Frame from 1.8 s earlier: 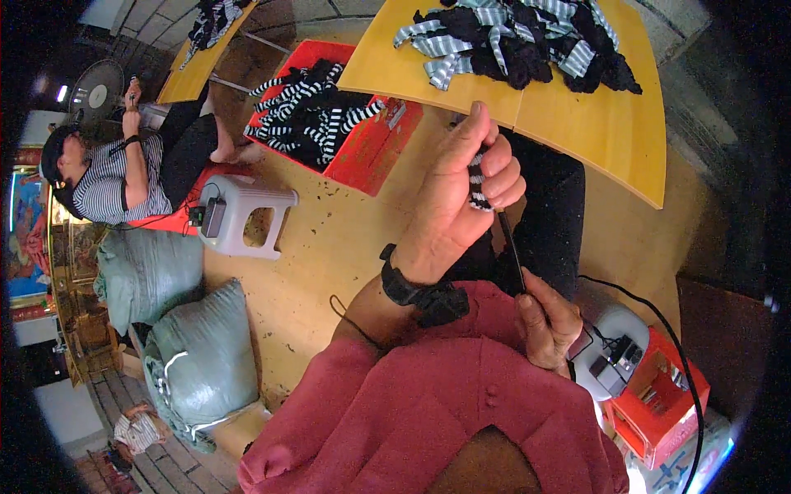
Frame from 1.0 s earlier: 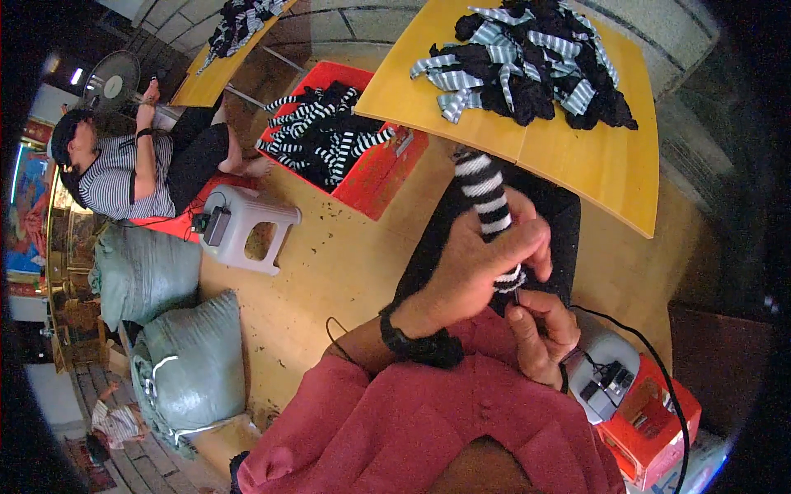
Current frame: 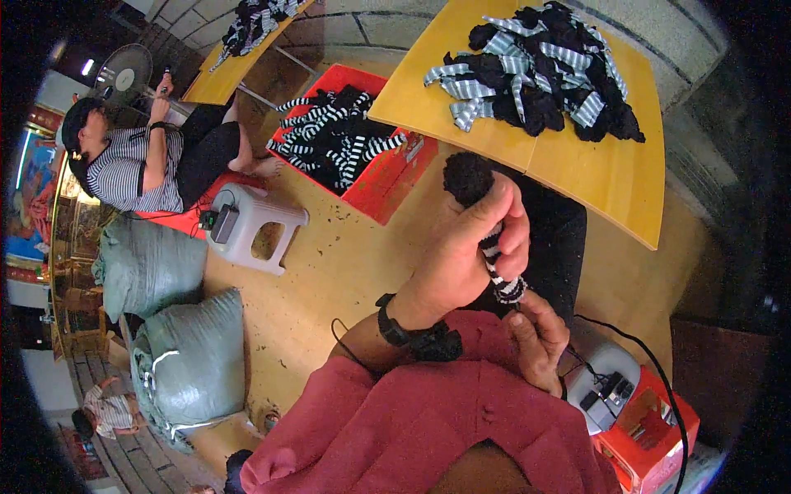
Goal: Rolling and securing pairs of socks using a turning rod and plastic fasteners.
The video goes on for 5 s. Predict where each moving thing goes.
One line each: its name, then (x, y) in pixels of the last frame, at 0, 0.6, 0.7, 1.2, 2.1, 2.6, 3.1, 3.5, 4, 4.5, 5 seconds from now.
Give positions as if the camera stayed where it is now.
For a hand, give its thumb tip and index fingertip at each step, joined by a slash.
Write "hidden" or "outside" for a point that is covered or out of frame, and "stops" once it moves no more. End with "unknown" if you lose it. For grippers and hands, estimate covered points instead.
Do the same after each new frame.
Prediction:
black and white striped sock: (489, 237) (487, 213) (475, 206) (511, 235) (505, 235) (489, 234) (481, 229) (471, 235) (486, 223) (491, 239) (486, 223)
left hand: (493, 181)/(508, 217) (471, 166)/(489, 159) (450, 162)/(471, 151) (508, 220)/(508, 218) (530, 231)/(527, 248) (483, 182)/(488, 170) (453, 169)/(461, 153) (466, 187)/(478, 185) (471, 186)/(483, 160) (486, 204)/(505, 215) (462, 181)/(459, 179)
right hand: (515, 318)/(517, 295) (519, 309)/(522, 290) (518, 316)/(521, 296) (520, 309)/(523, 271) (518, 303)/(521, 270) (512, 307)/(525, 268) (516, 307)/(516, 274) (506, 311)/(503, 272) (527, 311)/(525, 281) (516, 306)/(511, 269) (513, 308)/(517, 280)

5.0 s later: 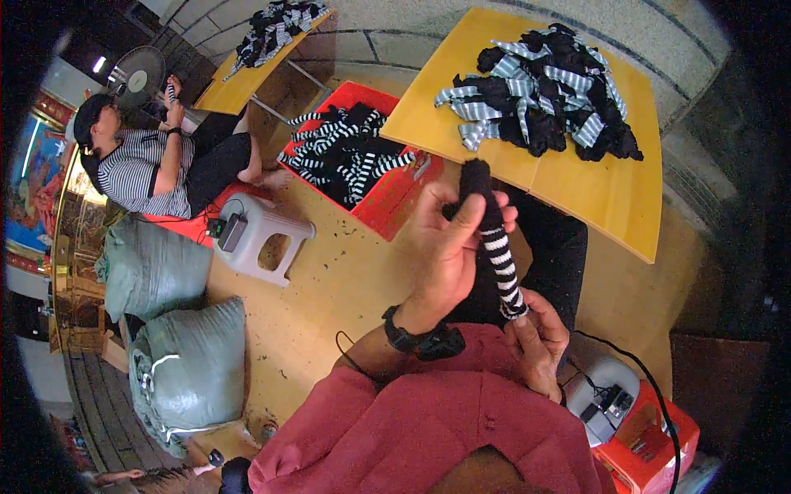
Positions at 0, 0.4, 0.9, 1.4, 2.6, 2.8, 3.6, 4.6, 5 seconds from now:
black and white striped sock: (493, 237) (508, 247) (493, 250) (488, 248) (465, 240) (485, 252) (496, 245) (489, 263) (489, 244)
left hand: (472, 198)/(470, 195) (505, 235)/(481, 234) (462, 190)/(458, 181) (456, 179)/(466, 186) (452, 190)/(453, 199) (479, 219)/(478, 225) (480, 198)/(486, 217) (497, 218)/(517, 251) (470, 202)/(469, 181)
right hand: (517, 319)/(521, 292) (524, 310)/(522, 285) (516, 322)/(517, 295) (515, 322)/(519, 296) (511, 318)/(515, 291) (510, 310)/(508, 283) (515, 290)/(508, 271) (527, 320)/(529, 285) (520, 314)/(524, 284)

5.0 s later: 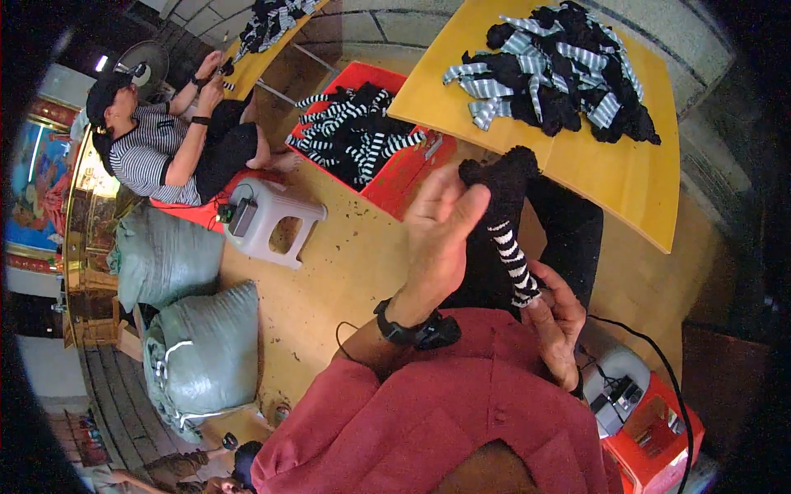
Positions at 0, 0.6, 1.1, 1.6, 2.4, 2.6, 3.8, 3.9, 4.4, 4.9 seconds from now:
black and white striped sock: (502, 230) (523, 255) (484, 192) (441, 177) (480, 189) (480, 195) (504, 248) (505, 249) (539, 242) (569, 235)
thin black turning rod: hidden (500, 173) (537, 286) (649, 182) (647, 191) stops
left hand: (481, 185)/(480, 163) (521, 219)/(534, 228) (446, 140)/(460, 144) (416, 135)/(425, 141) (452, 126)/(464, 130) (450, 136)/(463, 138) (506, 211)/(503, 202) (509, 211)/(506, 202) (533, 259)/(543, 257) (521, 299)/(539, 270)
right hand: (533, 303)/(537, 271) (533, 280)/(532, 250) (548, 320)/(545, 301) (641, 218)/(648, 208) (504, 268)/(493, 269) (510, 276)/(500, 274) (523, 208)/(526, 196) (531, 209)/(534, 198) (585, 183)/(578, 197) (610, 178)/(600, 180)

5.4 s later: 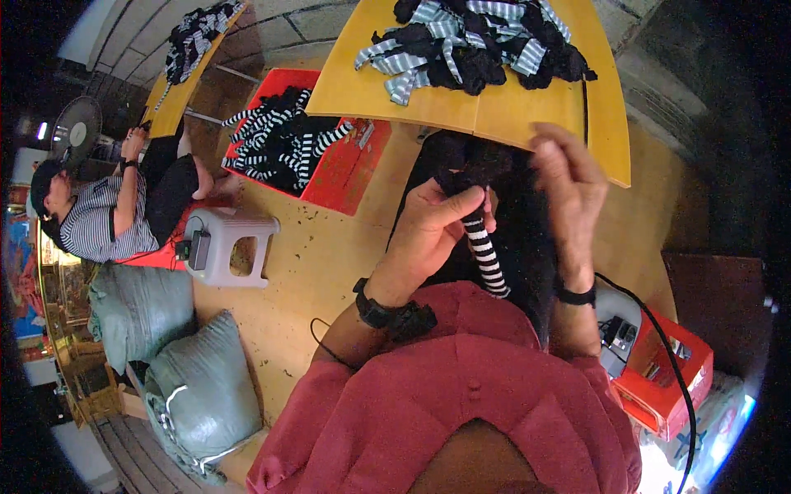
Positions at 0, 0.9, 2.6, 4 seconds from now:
black and white striped sock: (475, 220) (369, 165) (437, 198) (461, 211)
thin black turning rod: (585, 114) (589, 141) hidden hidden
left hand: (476, 190)/(480, 185) (335, 125)/(355, 121) (380, 153)/(409, 132) (407, 171)/(414, 154)
right hand: (539, 147)/(541, 134) (605, 186)/(604, 189) (511, 276)/(514, 254) (512, 280)/(508, 258)

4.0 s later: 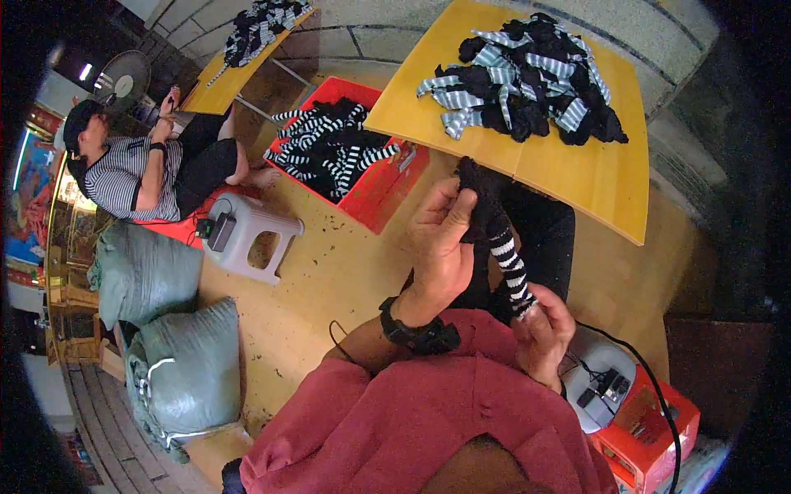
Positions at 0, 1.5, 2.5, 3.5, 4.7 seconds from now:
black and white striped sock: (499, 240) (483, 247) (462, 206) (511, 240) (507, 264)
thin black turning rod: hidden hidden (510, 291) (523, 189) (532, 193)
left hand: (463, 195)/(471, 182) (450, 181)/(474, 192) (423, 154)/(440, 152) (516, 200)/(507, 207) (531, 231)/(526, 227)
right hand: (530, 310)/(530, 290) (509, 306)/(507, 285) (519, 306)/(519, 289) (520, 270)/(516, 245) (536, 267)/(534, 251)

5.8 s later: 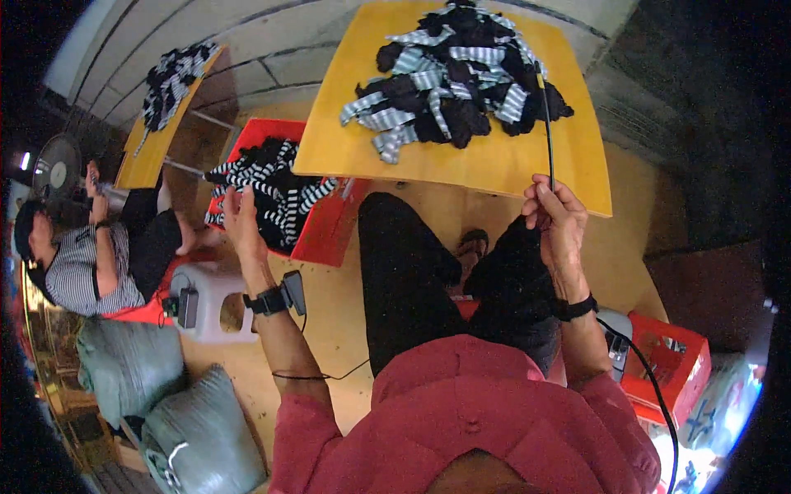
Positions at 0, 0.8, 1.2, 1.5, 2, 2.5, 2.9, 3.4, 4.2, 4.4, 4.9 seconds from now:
thin black turning rod: (548, 133) (563, 118) (561, 120) (563, 121) (593, 149) (572, 146) (572, 168) stops
inside-out grey striped sock: (394, 140) (405, 134) (419, 89) (415, 68) (472, 208) (480, 225) (461, 242) (488, 267) (480, 277) (489, 265) (487, 270)
left hand: (247, 190)/(241, 187) (397, 149)/(390, 143) (394, 86)/(390, 82) (365, 70)/(367, 62) (415, 185)/(418, 171) (428, 233)/(438, 213) (464, 257)/(452, 218) (483, 283)/(468, 234) (472, 277)/(463, 247) (475, 279)/(466, 250) (481, 286)/(472, 258)
right hand: (543, 186)/(535, 180) (558, 162)/(554, 158) (556, 165)/(552, 160) (558, 164)/(556, 159) (588, 184)/(591, 173) (567, 180)/(570, 167) (522, 239)/(523, 225) (497, 262)/(498, 253) (493, 274)/(489, 272) (488, 278)/(485, 274) (484, 284)/(483, 284)

